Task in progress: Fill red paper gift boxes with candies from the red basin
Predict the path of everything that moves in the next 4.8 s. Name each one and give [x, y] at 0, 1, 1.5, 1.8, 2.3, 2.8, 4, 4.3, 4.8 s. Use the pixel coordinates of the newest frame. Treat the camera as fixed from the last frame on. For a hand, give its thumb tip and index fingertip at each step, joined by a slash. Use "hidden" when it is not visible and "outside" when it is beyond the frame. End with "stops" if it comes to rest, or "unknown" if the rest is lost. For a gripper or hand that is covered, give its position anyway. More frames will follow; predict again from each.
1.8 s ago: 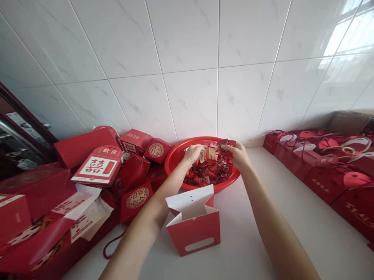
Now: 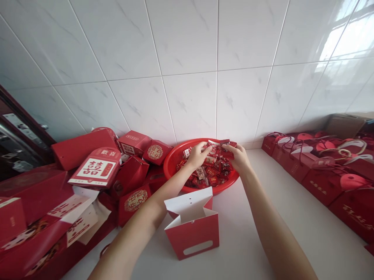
bunch of red wrapped candies: [228, 149] [226, 149] [226, 148] [226, 148] [219, 147] [205, 162] [204, 161] [210, 169] [201, 170]
orange-red wrapped candy: hidden hidden hidden hidden [186, 152] [182, 170] [168, 165] stops
left hand: [213, 148]/[212, 147] [199, 172]/[203, 171] [213, 184]/[211, 184] [210, 179]/[210, 182] [192, 159]/[191, 156] [181, 170]/[184, 165] [171, 168]/[171, 159] [169, 167]/[169, 157] [176, 170]/[172, 159]
right hand: [222, 145]/[224, 145] [219, 144]/[221, 145] [219, 145]/[221, 145] [220, 144]/[221, 145] [214, 142]/[214, 141] [195, 161]/[194, 156] [199, 160]/[204, 149] [205, 168]/[200, 152] [201, 162]/[200, 160]

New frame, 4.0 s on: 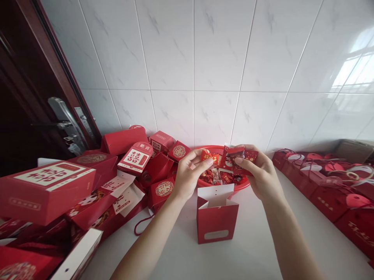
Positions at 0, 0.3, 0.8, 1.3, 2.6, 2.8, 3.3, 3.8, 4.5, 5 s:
red gift box with window: [217, 217] [217, 217] [217, 217] hidden [216, 205] stops
bunch of red wrapped candies: [237, 159] [243, 164] [234, 165] [246, 175] [225, 177] [225, 178] [226, 180] [233, 177] [223, 181] [238, 170]
right hand: [236, 156]/[236, 150] [241, 162]/[234, 152] [236, 158]/[232, 158] [246, 176]/[240, 167] [221, 177]/[215, 167] [218, 178]/[212, 171] [219, 189]/[215, 178] [226, 167]/[223, 165] [215, 174]/[224, 178] [239, 155]/[237, 160]

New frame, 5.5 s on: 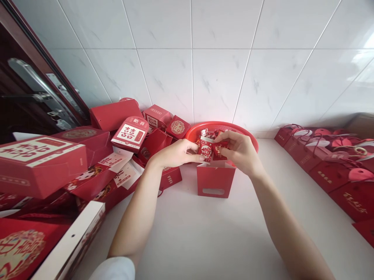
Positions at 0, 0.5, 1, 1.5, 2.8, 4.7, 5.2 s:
bunch of red wrapped candies: [219, 149] [217, 157] [214, 163] hidden hidden hidden hidden
right hand: [222, 150]/[216, 144] [217, 150]/[214, 147] [220, 159]/[212, 164] [223, 166]/[205, 171] [216, 172]/[213, 168] [215, 173]/[205, 164] unknown

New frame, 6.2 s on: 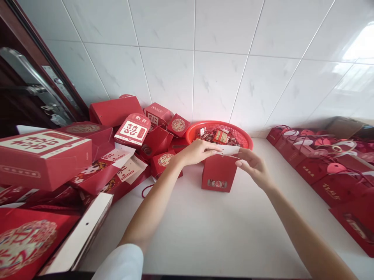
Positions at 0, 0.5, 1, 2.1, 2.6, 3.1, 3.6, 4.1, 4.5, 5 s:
red gift box with window: [219, 170] [232, 177] [236, 181] [272, 165] [295, 159] [290, 148] stops
small red box with gold emblem and cord: [165, 164] [165, 164] [165, 164] [165, 164] [165, 164] [165, 164] [168, 166] [224, 192] [227, 180] [222, 182]
left hand: [218, 153]/[224, 152] [227, 163]/[231, 147] [229, 162]/[234, 157] [235, 159]/[228, 161] [253, 214]/[241, 207] [234, 209]/[225, 206] [162, 179]/[163, 152] [205, 195]/[239, 177] [224, 189]/[239, 166] [234, 193]/[236, 185]
right hand: [234, 161]/[233, 149] [245, 161]/[246, 165] [249, 162]/[248, 159] [293, 153]/[291, 154] [300, 155]/[303, 154] [288, 149]/[301, 147] [274, 162]/[280, 155] [239, 182]/[222, 172] [240, 197]/[231, 166] [225, 196]/[225, 169]

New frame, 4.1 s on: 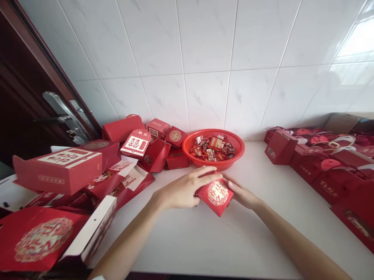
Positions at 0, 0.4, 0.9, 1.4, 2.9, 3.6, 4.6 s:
small red box with gold emblem and cord: [216, 194] [218, 182] [215, 184] [215, 184] [205, 189] stops
left hand: [194, 196]/[223, 177] [210, 189]/[224, 167] [220, 192]/[224, 186] [216, 200]/[223, 167] [200, 194]/[204, 170] [205, 182]/[204, 164] [210, 154]/[214, 156]
right hand: [225, 182]/[213, 175] [227, 196]/[221, 168] [217, 198]/[217, 173] [226, 193]/[221, 169] [218, 179]/[218, 177] [215, 172]/[214, 170] [222, 146]/[220, 147]

